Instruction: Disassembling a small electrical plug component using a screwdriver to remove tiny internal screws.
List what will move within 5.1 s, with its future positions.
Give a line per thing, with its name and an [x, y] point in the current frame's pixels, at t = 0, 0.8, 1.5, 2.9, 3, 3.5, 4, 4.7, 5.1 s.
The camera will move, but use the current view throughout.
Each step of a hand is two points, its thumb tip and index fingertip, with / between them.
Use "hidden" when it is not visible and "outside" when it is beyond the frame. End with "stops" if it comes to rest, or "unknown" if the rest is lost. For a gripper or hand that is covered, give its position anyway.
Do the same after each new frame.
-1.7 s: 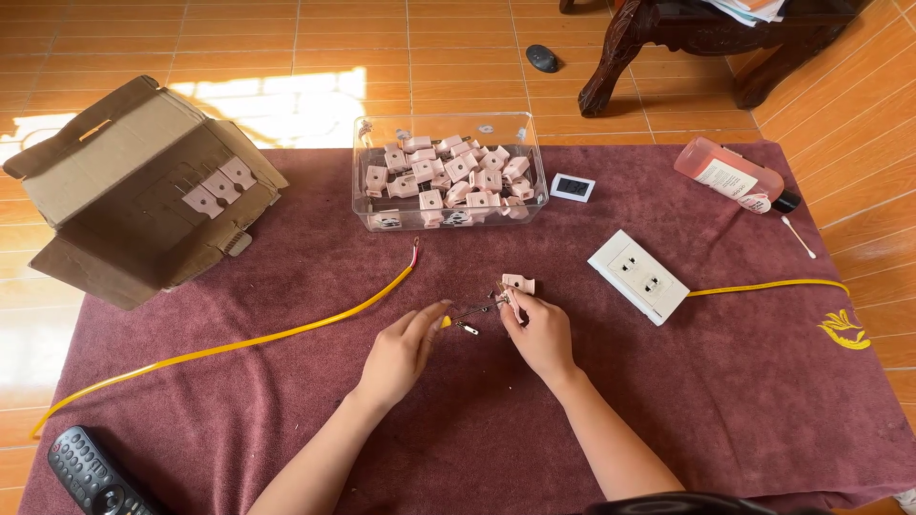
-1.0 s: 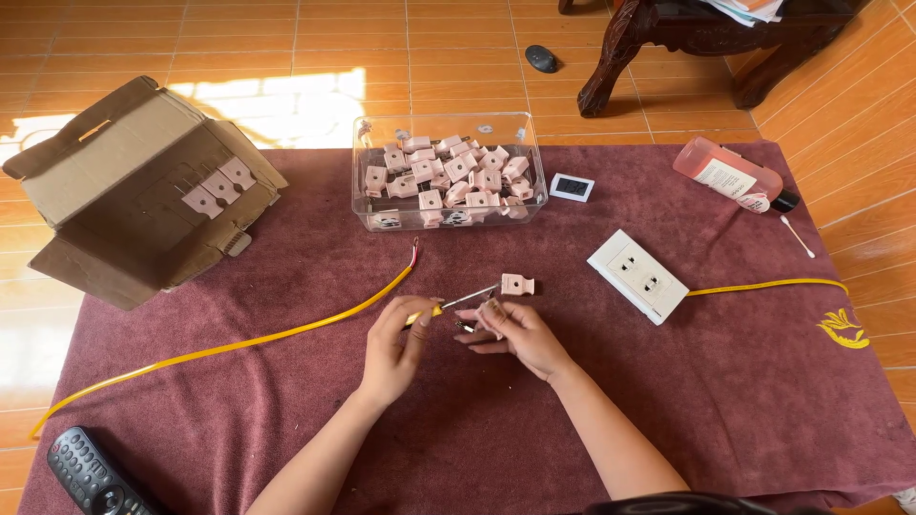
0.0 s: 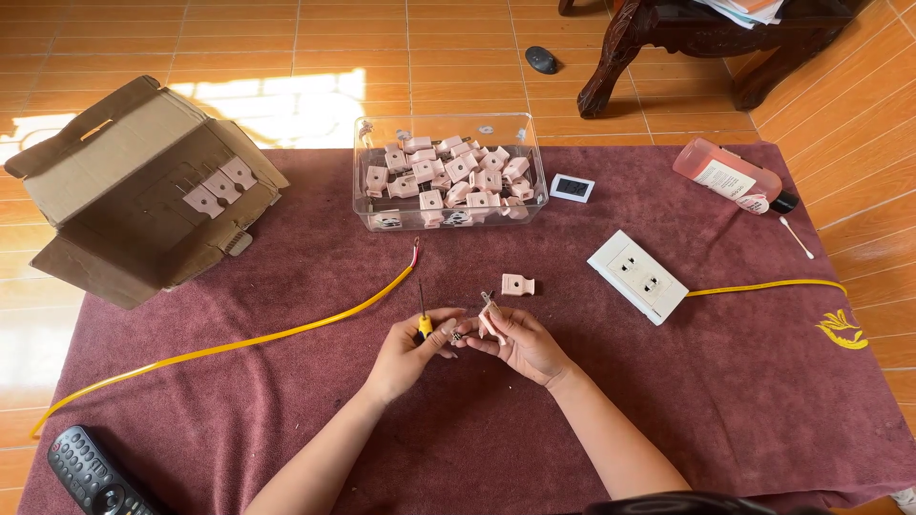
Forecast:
yellow-handled screwdriver: [424, 319] [437, 316] [429, 311] [442, 328] [443, 328] [432, 307] [455, 329] [448, 326] [448, 322]
pink plug body: [490, 322] [490, 319] [487, 321] [481, 345] [481, 344] [499, 311] [512, 301] stops
left hand: [451, 324]/[459, 314] [451, 328]/[456, 328] [460, 338]/[452, 329] [458, 337]/[456, 340] [458, 338]/[457, 339] [439, 332]/[438, 299] [452, 343]/[457, 323] [440, 324]/[449, 330] [446, 328]/[454, 324]
right hand: [495, 306]/[485, 331] [496, 306]/[485, 327] [491, 307]/[480, 329] [469, 341]/[477, 360] [471, 343]/[475, 359] [493, 317]/[485, 320] [507, 304]/[507, 298] [504, 303]/[504, 308] [499, 306]/[504, 321]

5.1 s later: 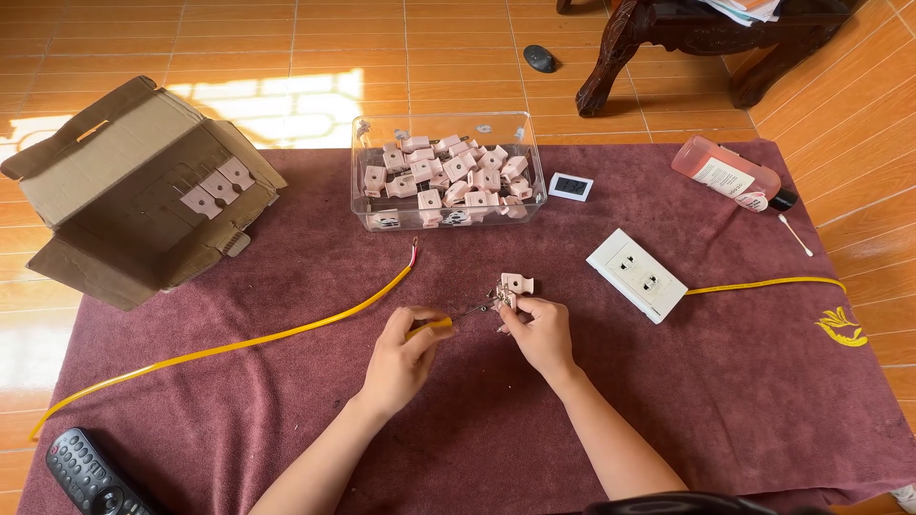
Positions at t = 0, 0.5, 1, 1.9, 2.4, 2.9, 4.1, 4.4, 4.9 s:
pink plug body: [507, 300] [508, 298] [511, 295] [534, 282] [494, 311] [491, 317] [476, 333] [469, 336] [471, 354]
pink plug cover: [517, 283] [517, 283] [517, 283] [505, 282] [460, 318] [454, 322] [462, 334] [462, 340] hidden
left hand: [444, 328]/[452, 324] [444, 328]/[447, 315] [440, 331]/[459, 329] [434, 321]/[438, 306] [455, 340]/[457, 324] [461, 347]/[454, 320] [469, 357]/[456, 332] [470, 361]/[461, 335] [457, 350]/[461, 320]
right hand: [498, 306]/[503, 321] [500, 305]/[505, 323] [501, 305]/[507, 324] [531, 277]/[527, 278] [491, 304]/[478, 309] [485, 313]/[475, 317] [484, 313]/[463, 338] [465, 344]/[459, 342] [473, 353]/[461, 365]

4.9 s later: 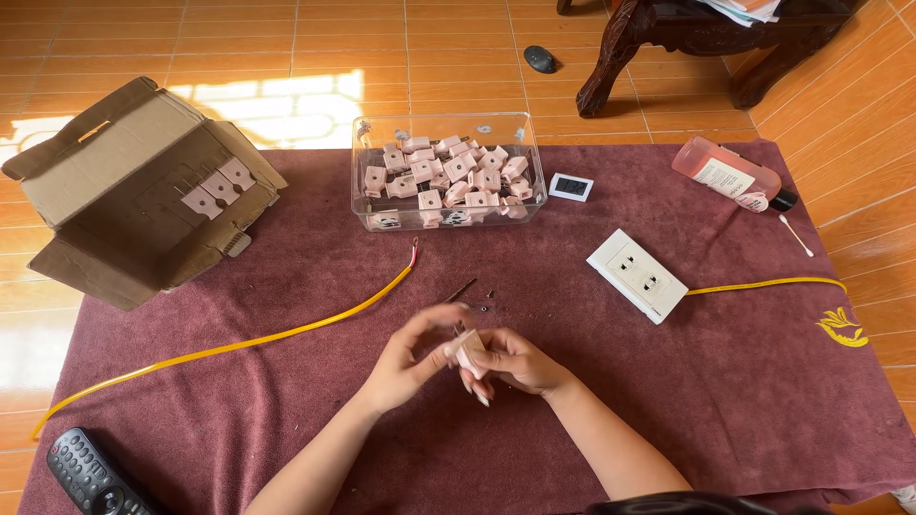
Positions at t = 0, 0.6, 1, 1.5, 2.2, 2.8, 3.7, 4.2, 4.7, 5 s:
yellow-handled screwdriver: [448, 300] [448, 300] [448, 300] [433, 313] [428, 310] [436, 327] [430, 318] [438, 318] stops
pink plug body: [471, 353] [470, 379] [459, 362] [513, 285] [522, 281] [511, 284] [499, 291] [493, 295] stops
small dark screw: [490, 293] [490, 293] [490, 293] [490, 293] [472, 310] [472, 311] [481, 301] stops
left hand: [457, 349]/[462, 318] [465, 386]/[461, 364] [460, 349]/[442, 345] [436, 324]/[429, 309] [406, 299]/[414, 286] [433, 326]/[432, 324] [417, 318]/[423, 320] [424, 320]/[430, 319] stops
right hand: [473, 352]/[461, 364] [477, 367]/[474, 391] [465, 366]/[452, 354] [513, 295]/[508, 289] [520, 285]/[516, 276] [505, 295]/[507, 285] [496, 302]/[496, 292] [493, 308]/[491, 297] stops

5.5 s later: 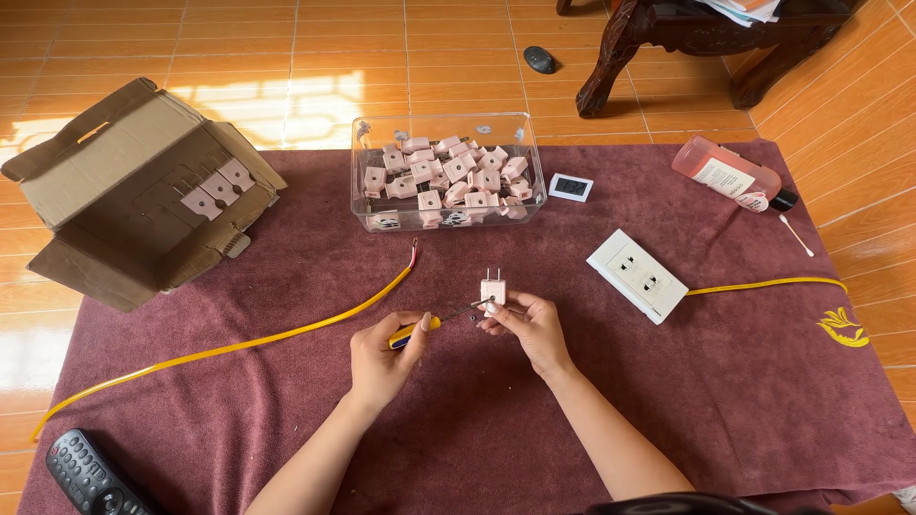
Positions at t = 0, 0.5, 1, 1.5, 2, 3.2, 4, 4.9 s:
left hand: [426, 322]/[427, 319] [422, 321]/[420, 331] [419, 320]/[419, 328] [417, 318]/[422, 325] [414, 313]/[419, 323] [434, 331]/[436, 313] [443, 335]/[451, 326] [438, 333]/[456, 324]
right hand: [491, 305]/[491, 293] [504, 292]/[503, 285] [499, 301]/[497, 289] [490, 316]/[483, 305] [492, 312]/[484, 306] [500, 299]/[504, 292] stops

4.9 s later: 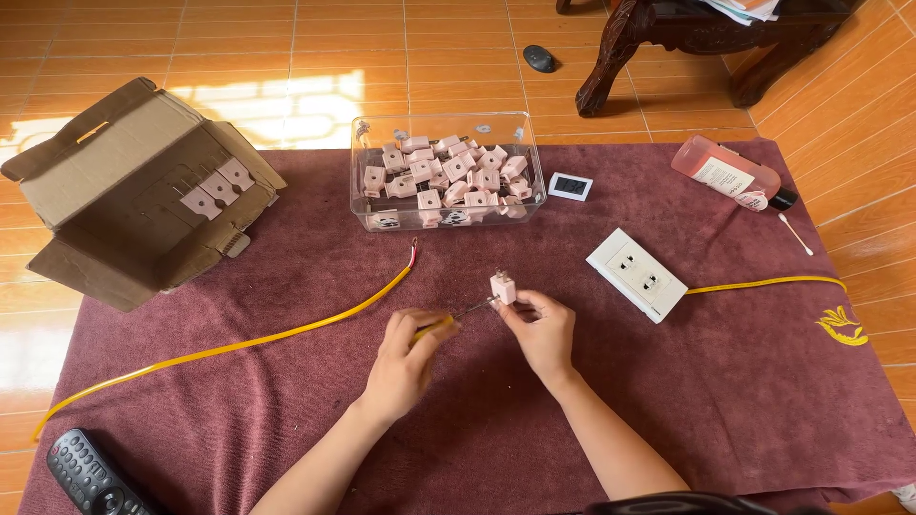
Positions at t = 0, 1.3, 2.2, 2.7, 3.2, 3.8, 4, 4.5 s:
yellow-handled screwdriver: [448, 320] [448, 318] [449, 317] [449, 318] [451, 317] [435, 305] [444, 315] [445, 318]
left hand: [439, 332]/[456, 324] [441, 331]/[453, 321] [440, 329]/[450, 314] [441, 331]/[455, 320] [437, 329]/[448, 315] [426, 311]/[437, 304] [442, 324]/[446, 312] [442, 323]/[453, 328]

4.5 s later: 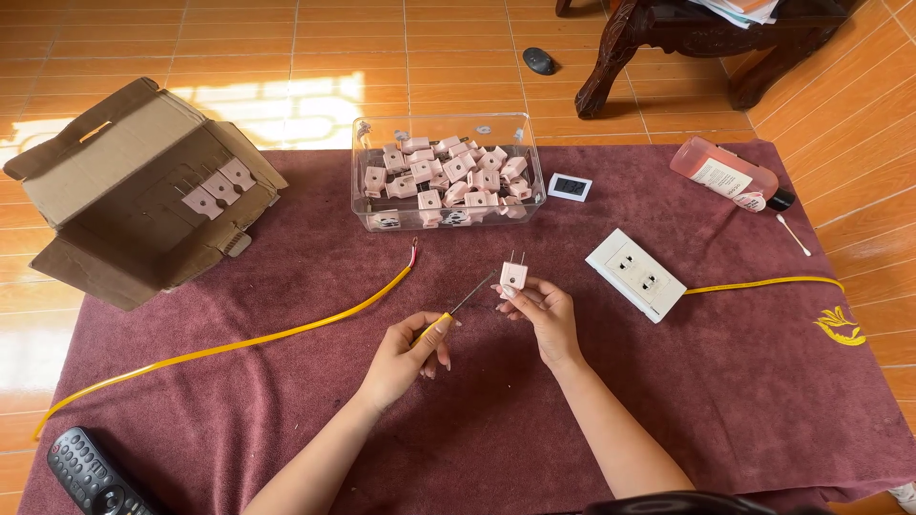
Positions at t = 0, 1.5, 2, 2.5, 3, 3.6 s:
yellow-handled screwdriver: [445, 318] [458, 334] [444, 335] [447, 323] [434, 324] [434, 324]
pink plug body: [512, 278] [507, 283] [501, 293] [504, 287] [465, 313] [182, 217]
left hand: [442, 323]/[453, 327] [444, 329]/[470, 359] [439, 327]/[457, 347] [444, 325]/[447, 309] [456, 337]/[445, 305] [188, 217]/[171, 216]
right hand: [507, 291]/[511, 280] [504, 298]/[508, 285] [504, 305]/[510, 297] [501, 305]/[510, 292] [473, 329]/[474, 309] [465, 341]/[456, 319]

